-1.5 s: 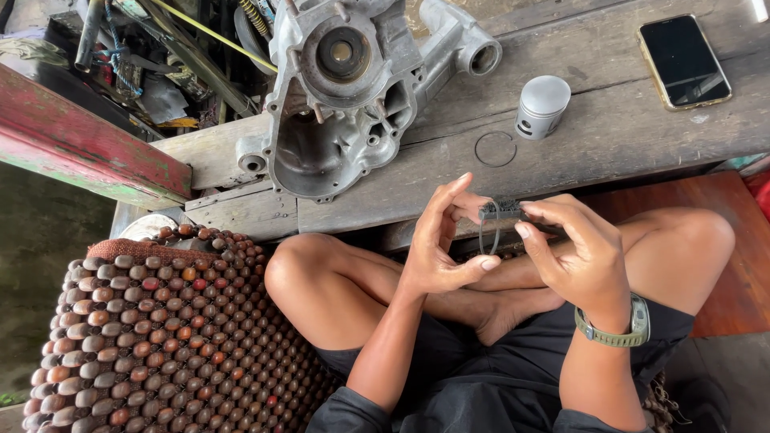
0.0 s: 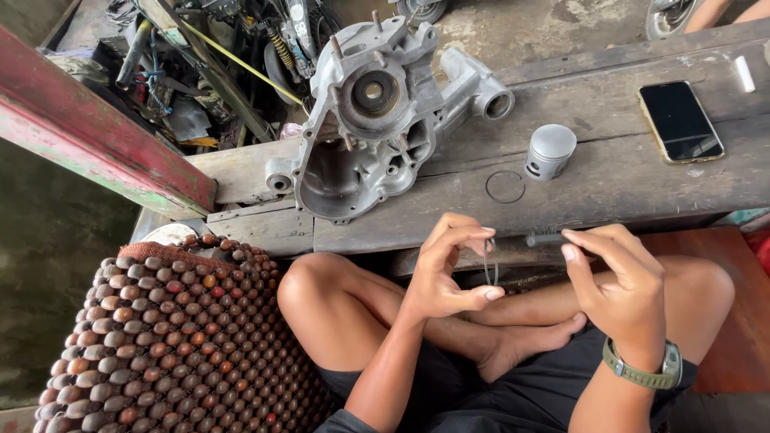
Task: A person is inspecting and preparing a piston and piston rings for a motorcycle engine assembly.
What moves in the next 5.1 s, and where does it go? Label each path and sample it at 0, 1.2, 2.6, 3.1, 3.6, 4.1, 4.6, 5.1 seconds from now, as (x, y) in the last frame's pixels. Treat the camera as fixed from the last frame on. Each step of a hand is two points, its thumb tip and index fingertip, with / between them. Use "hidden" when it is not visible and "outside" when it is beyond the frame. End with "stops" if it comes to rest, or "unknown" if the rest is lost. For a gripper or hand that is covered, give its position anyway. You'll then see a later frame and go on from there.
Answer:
thin metal piston ring: (491, 261) (506, 267) (502, 269) (499, 270) (496, 268) (500, 269) (501, 264) (506, 270)
small dark bristle brush: (556, 238) (539, 253) (537, 253) (532, 255) (530, 259) (533, 255) (533, 261) (533, 264)
left hand: (502, 291)/(490, 234) (510, 293)/(509, 241) (505, 298)/(508, 243) (502, 298)/(505, 241) (501, 298)/(502, 240) (503, 296)/(507, 240) (502, 292)/(506, 236) (508, 300)/(512, 244)
right hand: (573, 243)/(567, 234) (556, 259)/(555, 251) (554, 256)/(552, 250) (550, 258)/(544, 255) (546, 262)/(540, 259) (552, 259)/(545, 253) (539, 270)/(537, 256) (538, 272)/(536, 260)

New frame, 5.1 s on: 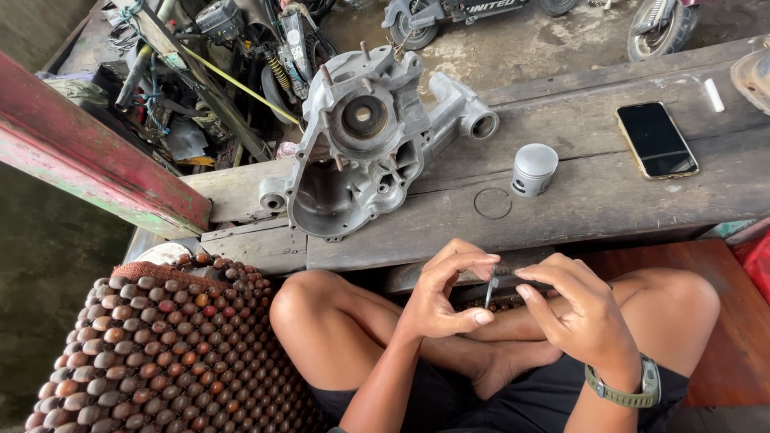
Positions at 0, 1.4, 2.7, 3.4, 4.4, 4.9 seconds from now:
thin metal piston ring: (491, 286) (489, 278) (525, 275) (561, 288) (566, 294) (552, 282)
small dark bristle brush: (517, 280) (517, 282) (541, 284) (555, 296) (562, 298) (551, 294)
left hand: (493, 316)/(496, 260) (493, 306)/(496, 255) (527, 308)/(522, 241) (556, 327)/(541, 240) (558, 329)/(549, 255) (546, 316)/(532, 244)
right hand: (523, 288)/(520, 276) (524, 286)/(521, 276) (548, 292)/(539, 274) (566, 302)/(559, 286) (572, 308)/(570, 292) (562, 306)/(556, 288)

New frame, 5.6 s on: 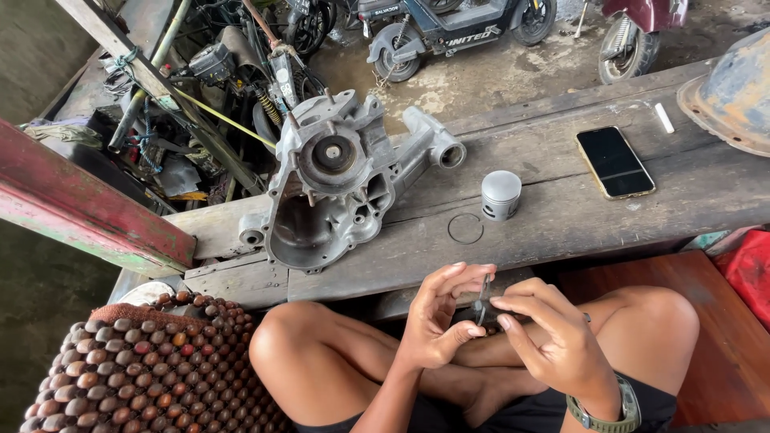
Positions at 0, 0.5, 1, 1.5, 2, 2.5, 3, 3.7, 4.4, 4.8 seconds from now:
left hand: (480, 331)/(462, 266) (476, 332)/(455, 268) (488, 328)/(487, 262) (486, 325)/(498, 263) (471, 334)/(478, 275) (471, 335)/(473, 268) (471, 334)/(472, 270) (469, 337)/(478, 281) stops

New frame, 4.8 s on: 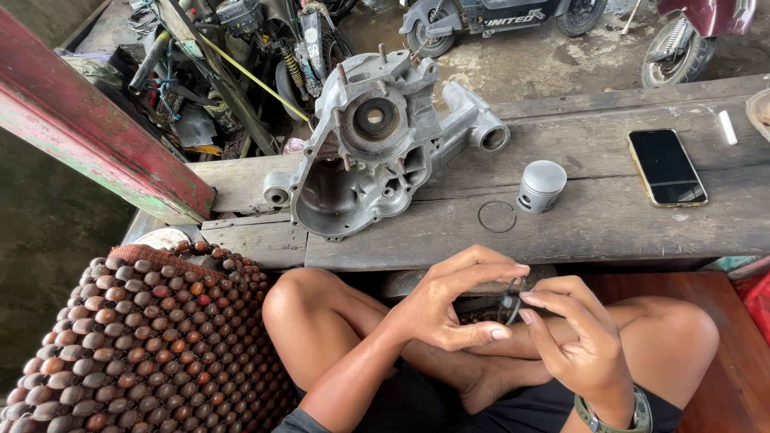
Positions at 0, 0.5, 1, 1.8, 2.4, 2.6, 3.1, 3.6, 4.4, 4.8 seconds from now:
small dark bristle brush: (520, 304) (518, 302) (518, 304) (515, 305) (516, 304) (517, 302) (515, 307) (519, 295) (523, 286) (524, 287)
right hand: (526, 312)/(527, 298) (527, 311)/(526, 296) (526, 309)/(525, 296) (527, 312)/(522, 298) (527, 310)/(524, 297) (530, 307)/(528, 296) (528, 311)/(523, 298) (534, 299)/(533, 292) (535, 291)/(534, 280) (535, 293)/(538, 282)

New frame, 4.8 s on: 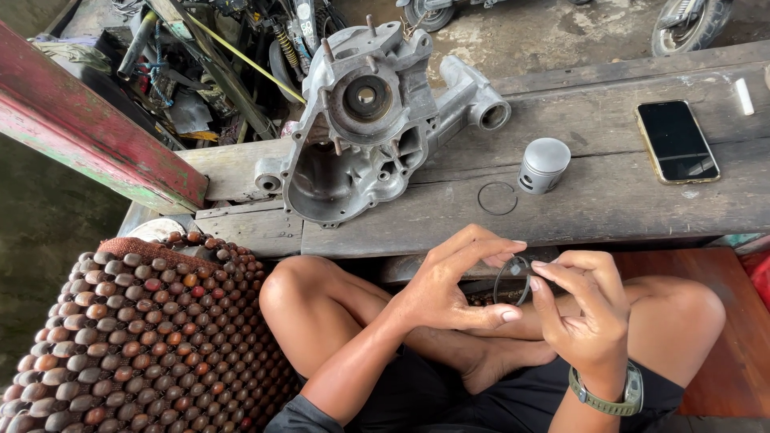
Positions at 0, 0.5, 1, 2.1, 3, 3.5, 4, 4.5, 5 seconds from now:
thin metal piston ring: (511, 283) (509, 282) (508, 282) (511, 291) (508, 292) (516, 284) (523, 279) (531, 287) (531, 281)
small dark bristle brush: (526, 271) (524, 273) (528, 272) (531, 282) (533, 270) (533, 263) (524, 276) (537, 268) (544, 266)
left hand: (517, 315)/(522, 247) (515, 314)/(520, 248) (516, 312)/(520, 248) (514, 328)/(525, 251) (509, 323)/(519, 255) (521, 319)/(527, 251) (524, 306)/(527, 246) (529, 315)/(541, 258) (532, 314)/(532, 235)
right hand: (537, 276)/(540, 265) (536, 274)/(539, 265) (540, 273)/(548, 269) (541, 280)/(550, 276) (540, 277)/(549, 266) (534, 282)/(547, 266) (529, 289)/(536, 286) (553, 289)/(560, 274) (560, 286)/(565, 273)

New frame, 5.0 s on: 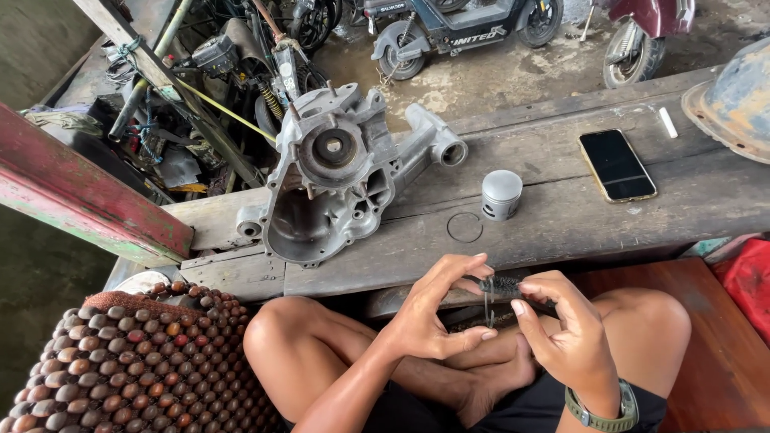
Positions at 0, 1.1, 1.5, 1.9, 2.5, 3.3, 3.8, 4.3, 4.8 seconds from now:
thin metal piston ring: (488, 301) (482, 305) (481, 307) (479, 304) (480, 309) (477, 311) stops
small dark bristle brush: (507, 286) (504, 294) (502, 291) (499, 292) (500, 302) (491, 316) (488, 322) (489, 323) (490, 315)
left hand: (494, 332)/(484, 258) (486, 335)/(487, 276) (486, 336)/(484, 279) (480, 332)/(483, 279) (482, 334)/(485, 283) (478, 340)/(483, 286) (475, 341)/(483, 289) (474, 339)/(482, 289) (475, 346)/(485, 292)
right hand: (522, 304)/(525, 291) (516, 308)/(522, 296) (516, 306)/(522, 293) (511, 304)/(516, 292) (512, 308)/(517, 298) (505, 321)/(508, 310) (504, 327)/(504, 316) (506, 330)/(507, 319) (506, 324)/(509, 310)

